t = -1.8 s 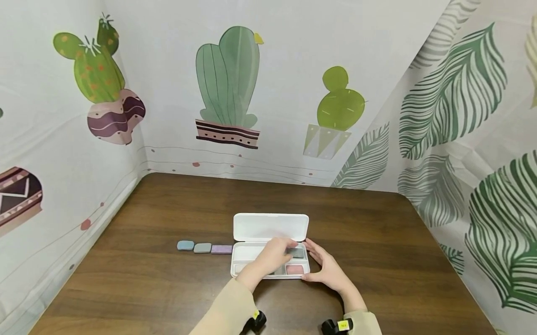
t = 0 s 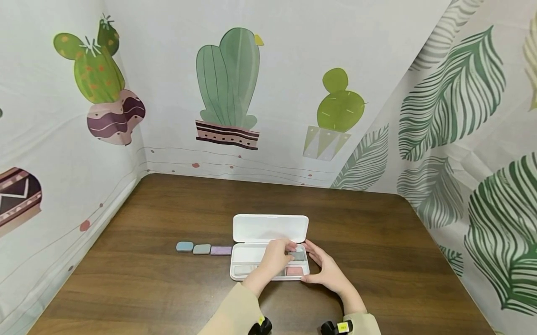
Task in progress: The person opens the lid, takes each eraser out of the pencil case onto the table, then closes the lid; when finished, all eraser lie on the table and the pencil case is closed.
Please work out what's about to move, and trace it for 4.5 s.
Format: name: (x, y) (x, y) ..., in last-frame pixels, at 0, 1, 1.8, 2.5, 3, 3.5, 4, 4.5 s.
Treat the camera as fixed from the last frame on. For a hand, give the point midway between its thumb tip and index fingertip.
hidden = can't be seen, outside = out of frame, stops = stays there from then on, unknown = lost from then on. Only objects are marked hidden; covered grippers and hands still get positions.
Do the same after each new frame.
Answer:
gray-green eraser: (297, 256) (297, 256) (292, 253) (273, 252) (251, 251) (223, 244) (193, 236) (170, 238)
left hand: (296, 253) (296, 253) (292, 250) (273, 247) (251, 247) (222, 239) (190, 229) (167, 228)

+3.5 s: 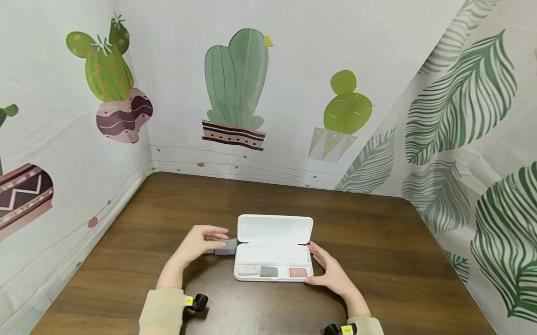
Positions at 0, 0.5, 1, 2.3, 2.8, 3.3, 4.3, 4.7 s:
gray-green eraser: (228, 244) (198, 235) (175, 236) (173, 242) stops
left hand: (227, 239) (195, 228) (173, 227) (169, 234) (170, 235) (170, 233) (213, 229) (226, 237)

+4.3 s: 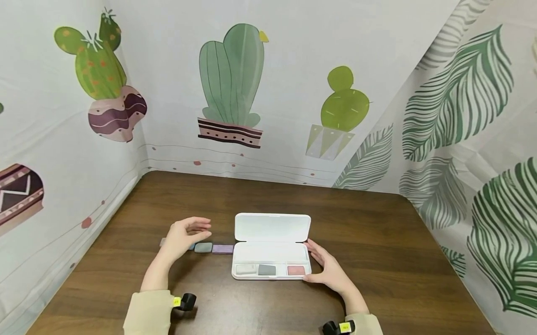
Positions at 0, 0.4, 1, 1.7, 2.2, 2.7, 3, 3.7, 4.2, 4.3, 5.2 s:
left hand: (210, 229) (223, 236) (244, 258) (248, 267) (248, 269) stops

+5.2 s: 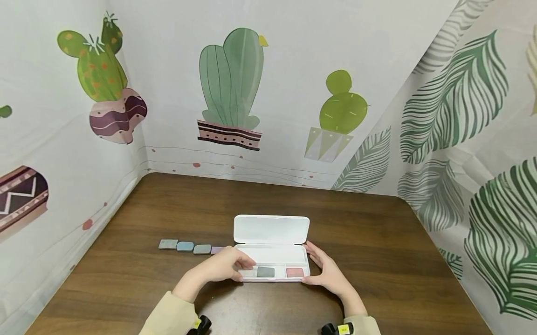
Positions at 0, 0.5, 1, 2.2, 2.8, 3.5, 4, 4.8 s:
white eraser: (248, 273) (248, 273) (247, 272) (228, 259) (219, 261) stops
left hand: (249, 273) (250, 271) (249, 271) (231, 252) (222, 255) (222, 257) (223, 255) (252, 263)

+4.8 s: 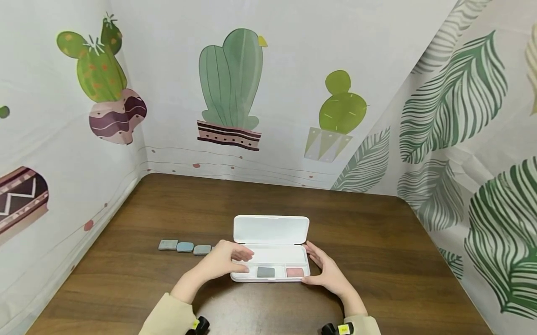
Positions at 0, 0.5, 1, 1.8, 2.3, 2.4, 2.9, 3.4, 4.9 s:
left hand: (252, 264) (265, 272) (266, 276) (264, 276) (265, 276) (265, 275) (266, 271) stops

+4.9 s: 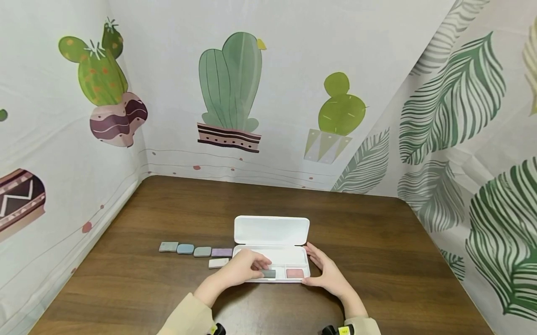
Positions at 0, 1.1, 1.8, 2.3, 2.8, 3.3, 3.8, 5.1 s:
gray eraser: (268, 274) (247, 266) (206, 258) (199, 262) stops
left hand: (267, 271) (247, 260) (207, 253) (200, 257) (201, 257) (201, 253) (213, 248) (296, 273)

